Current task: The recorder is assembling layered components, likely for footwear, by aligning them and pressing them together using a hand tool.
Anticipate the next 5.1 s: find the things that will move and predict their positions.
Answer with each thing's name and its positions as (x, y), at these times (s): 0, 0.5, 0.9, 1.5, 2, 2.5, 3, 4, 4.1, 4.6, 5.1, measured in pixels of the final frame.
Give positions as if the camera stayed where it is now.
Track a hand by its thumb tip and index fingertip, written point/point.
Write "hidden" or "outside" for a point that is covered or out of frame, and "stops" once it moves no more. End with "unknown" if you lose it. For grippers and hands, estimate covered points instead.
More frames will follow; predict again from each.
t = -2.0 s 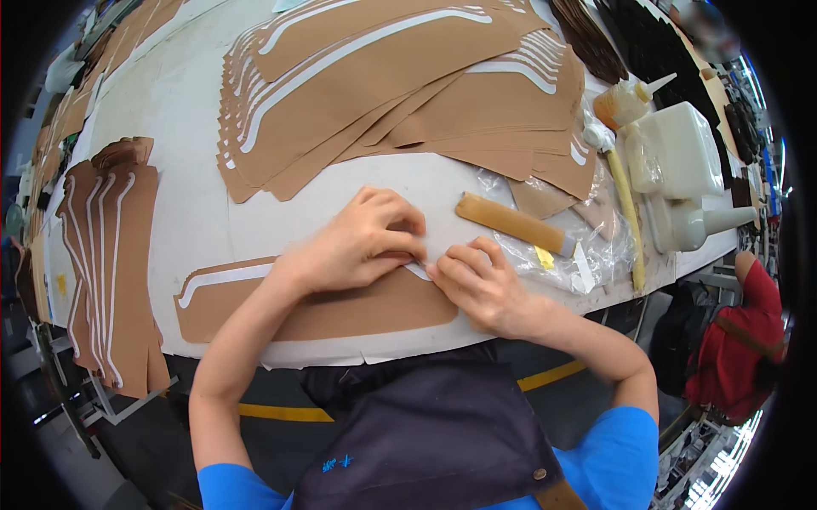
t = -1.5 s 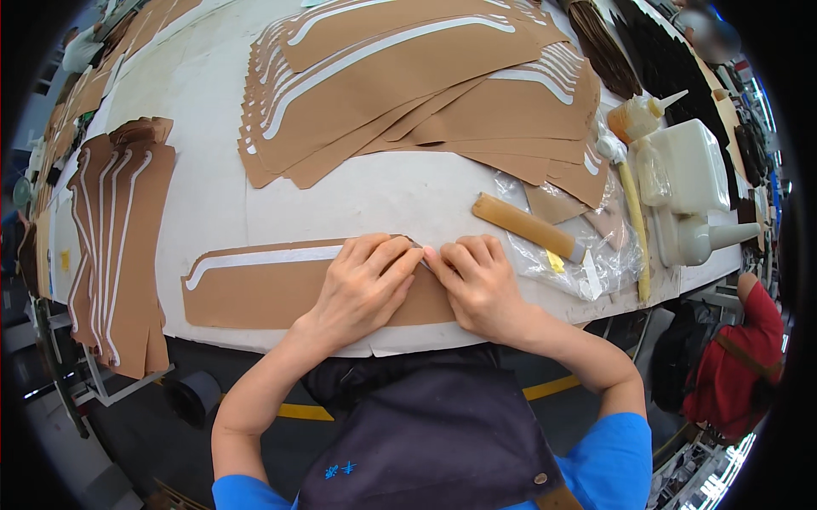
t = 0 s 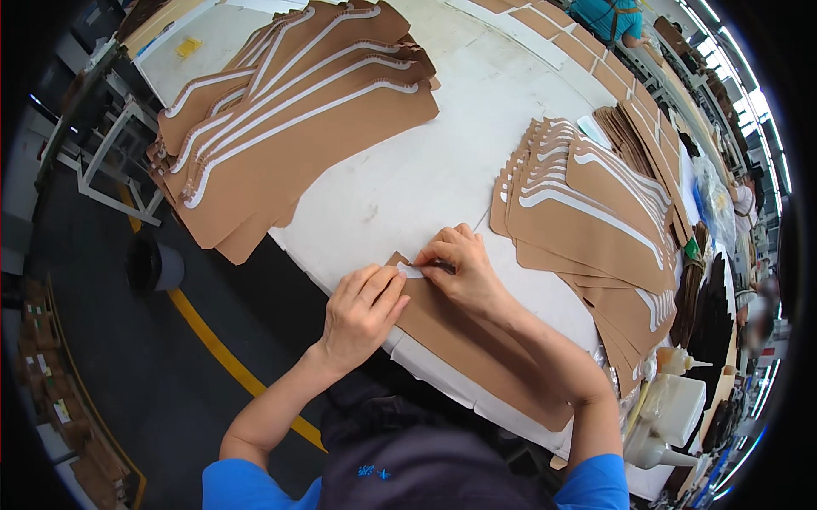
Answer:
tan leather panel with white tape strip: (472, 347) (468, 346) (468, 342) (471, 337) (472, 340) (467, 340) (441, 326) (458, 325) (454, 329) (449, 329) (447, 329)
flat wooden pressing tool with gray tip: hidden hidden hidden hidden hidden hidden (587, 383) (578, 376) (572, 386) (573, 377) (575, 363)
left hand: (401, 298)/(400, 276) (398, 300)/(398, 272) (392, 298)/(394, 269) (396, 298)/(402, 264) (396, 300)/(403, 269) (387, 287)/(391, 254) (330, 223)/(333, 217) (499, 368)/(522, 353) (496, 376)/(518, 360) (495, 384)/(516, 368) (494, 388)/(515, 367)
right hand: (425, 271)/(420, 266) (419, 275)/(412, 269) (424, 278)/(410, 271) (447, 275)/(421, 266) (443, 286)/(412, 277) (500, 282)/(484, 260) (578, 399)/(597, 379) (554, 377)/(568, 348) (544, 392)/(552, 362) (540, 395)/(537, 370) (541, 388)/(537, 367)

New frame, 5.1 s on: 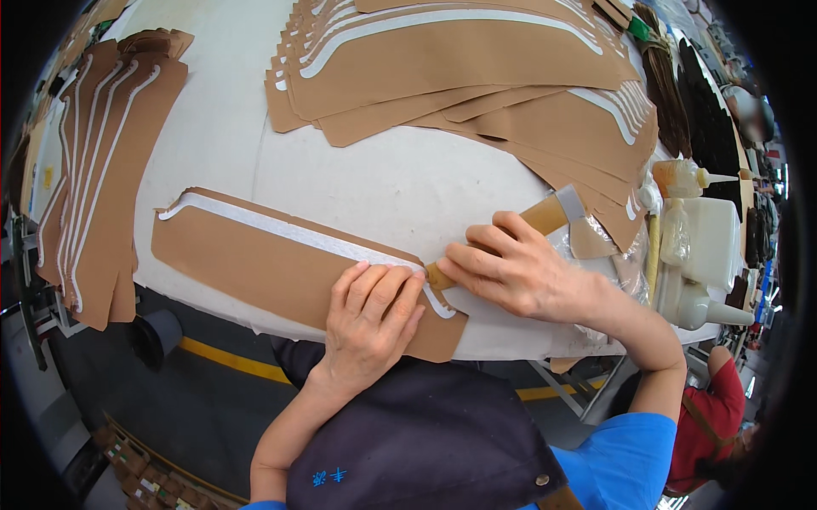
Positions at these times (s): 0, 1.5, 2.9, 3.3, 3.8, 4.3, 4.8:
tan leather panel with white tape strip: (304, 270) (297, 271) (257, 270) (246, 263) (245, 276) stops
flat wooden pressing tool with gray tip: (507, 237) (435, 181) (267, 134) (236, 129) (241, 145) (223, 136) (198, 138)
left hand: (414, 307)/(419, 274) (380, 296)/(363, 261) (271, 247)/(225, 215) (260, 240)/(209, 208) (268, 257)/(221, 229) (263, 259)/(217, 228) (263, 263)/(219, 232)
right hand: (478, 285)/(453, 262) (426, 250)/(409, 240) (293, 186)/(255, 191) (266, 173)/(227, 182) (269, 189)/(231, 193) (261, 175)/(219, 192) (233, 181)/(208, 198)

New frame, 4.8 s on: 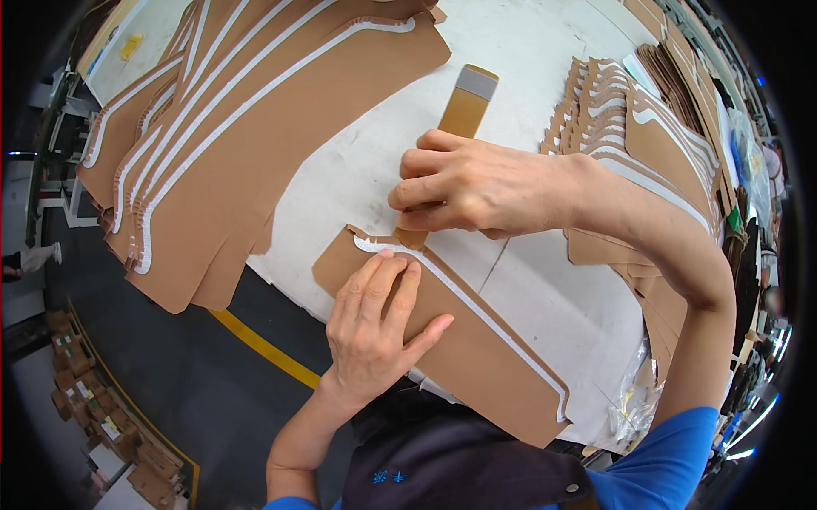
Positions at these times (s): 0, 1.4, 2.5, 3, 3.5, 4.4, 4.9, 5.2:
tan leather panel with white tape strip: (447, 334) (465, 341) (271, 112) stops
tan leather panel with white tape strip: (670, 159) (670, 159) (670, 159) (667, 161) (772, 234) (550, 376) (507, 347) (515, 349)
flat wooden pressing tool with gray tip: (447, 156) (631, 419) (627, 388) stops
left hand: (439, 315)/(416, 269) (428, 280)/(434, 242) (360, 116)/(362, 100) (591, 163)/(595, 153) (624, 161)/(627, 132) (443, 311)/(461, 288) (557, 351)/(585, 324) (566, 355)/(570, 350)
right hand: (451, 221)/(417, 225) (632, 430)/(623, 413) (634, 264)/(642, 260) (611, 151)/(615, 151) unknown

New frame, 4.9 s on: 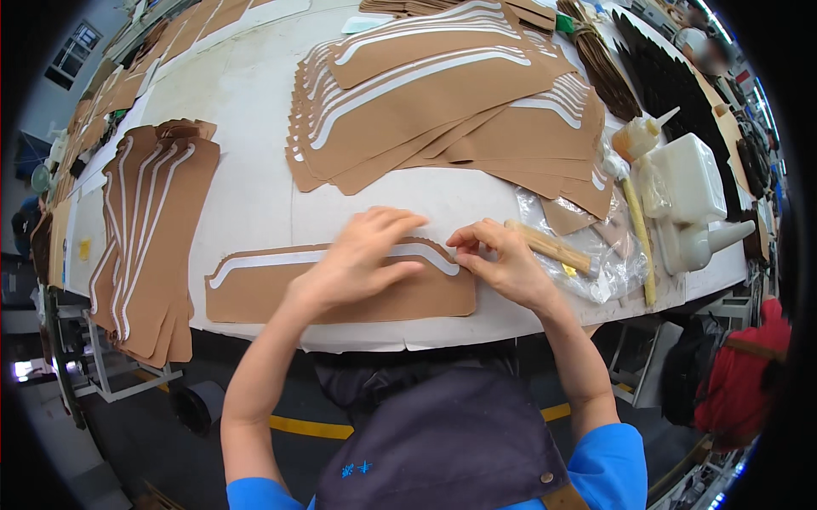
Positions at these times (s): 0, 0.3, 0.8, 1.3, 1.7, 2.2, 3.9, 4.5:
tan leather panel with white tape strip: (342, 286) (350, 283) (353, 282) (359, 283) (351, 277) (344, 278) (352, 294) (345, 300)
left hand: (414, 265)/(421, 227) (436, 263)/(437, 257) (435, 258)/(441, 254) (433, 261)/(442, 260) (410, 280)/(422, 263) (420, 273)/(434, 244) (297, 295)/(274, 277) (284, 295)/(269, 270)
right hand: (459, 258)/(451, 243) (466, 269)/(465, 257) (463, 264)/(458, 262) (468, 281)/(456, 269) (473, 275)/(450, 254) (465, 280)/(447, 248) (297, 262)/(291, 261) (311, 257)/(287, 271)

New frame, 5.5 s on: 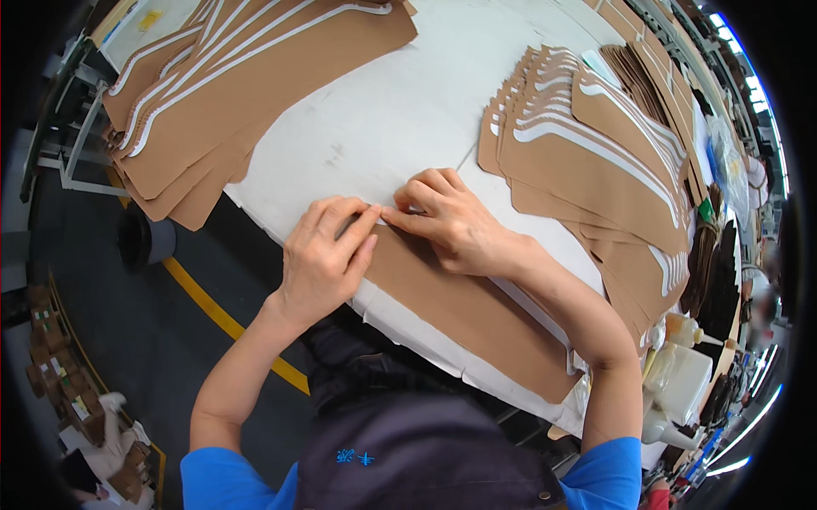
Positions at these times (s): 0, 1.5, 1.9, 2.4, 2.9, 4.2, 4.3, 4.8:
tan leather panel with white tape strip: (460, 303) (442, 290) (443, 292) (441, 293) (439, 294) (431, 295) (430, 293) (421, 285)
flat wooden pressing tool with gray tip: hidden (587, 349) (591, 342) (591, 332) (590, 318) (572, 280) (567, 274) (539, 234)
left hand: (365, 235)/(377, 207) (491, 348)/(516, 326) (489, 346)/(519, 326) (490, 351)/(517, 331) (490, 352)/(513, 327) (467, 331)/(480, 306) (462, 324)/(471, 298) (437, 296)/(448, 269)
right hand: (423, 235)/(384, 219) (557, 355)/(554, 322) (550, 356)/(542, 331) (545, 351)/(540, 330) (546, 344)/(539, 326) (527, 313)/(513, 301) (524, 308)/(509, 294) (499, 278)/(476, 264)

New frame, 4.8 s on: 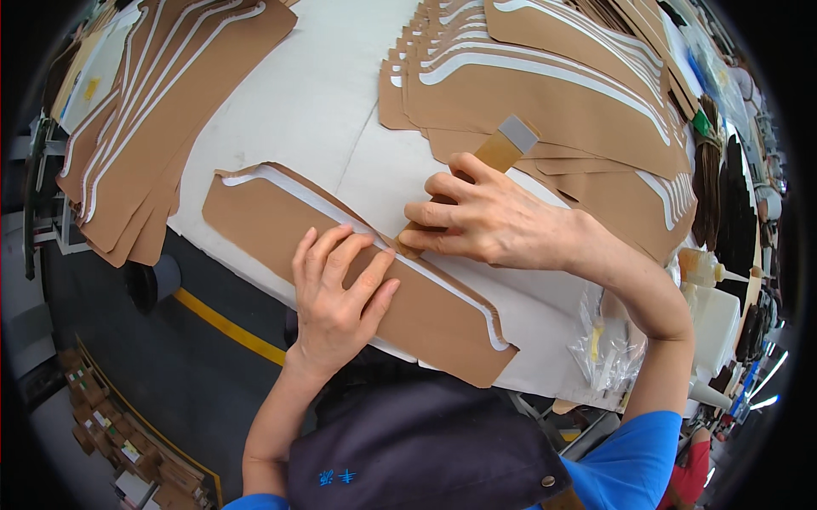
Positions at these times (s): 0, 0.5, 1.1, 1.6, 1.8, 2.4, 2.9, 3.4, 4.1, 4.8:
tan leather panel with white tape strip: (357, 270) (345, 265) (340, 264) (356, 270) (359, 273) (365, 273) (367, 277) (366, 274) (362, 272) (357, 272)
flat wooden pressing tool with gray tip: (467, 186) (409, 148) (442, 142) (532, 251) (541, 262) (550, 265) (558, 268) (546, 268) (514, 234) (480, 201)
left hand: (381, 277)/(380, 248) (354, 259)/(328, 217) (329, 240)/(312, 204) (383, 274)/(384, 238) (379, 274)/(386, 239) (402, 297)/(415, 247) (415, 299)/(426, 269) (419, 309)/(428, 272) (412, 300)/(409, 258) (406, 298)/(398, 251)
right hand: (444, 246)/(410, 235) (395, 205)/(358, 200) (441, 178)/(378, 170) (522, 279)/(473, 262) (528, 288)/(483, 271) (531, 287)/(493, 267) (539, 291)/(503, 270) (529, 290)/(489, 268) (487, 274)/(456, 259) (455, 252)/(422, 239)

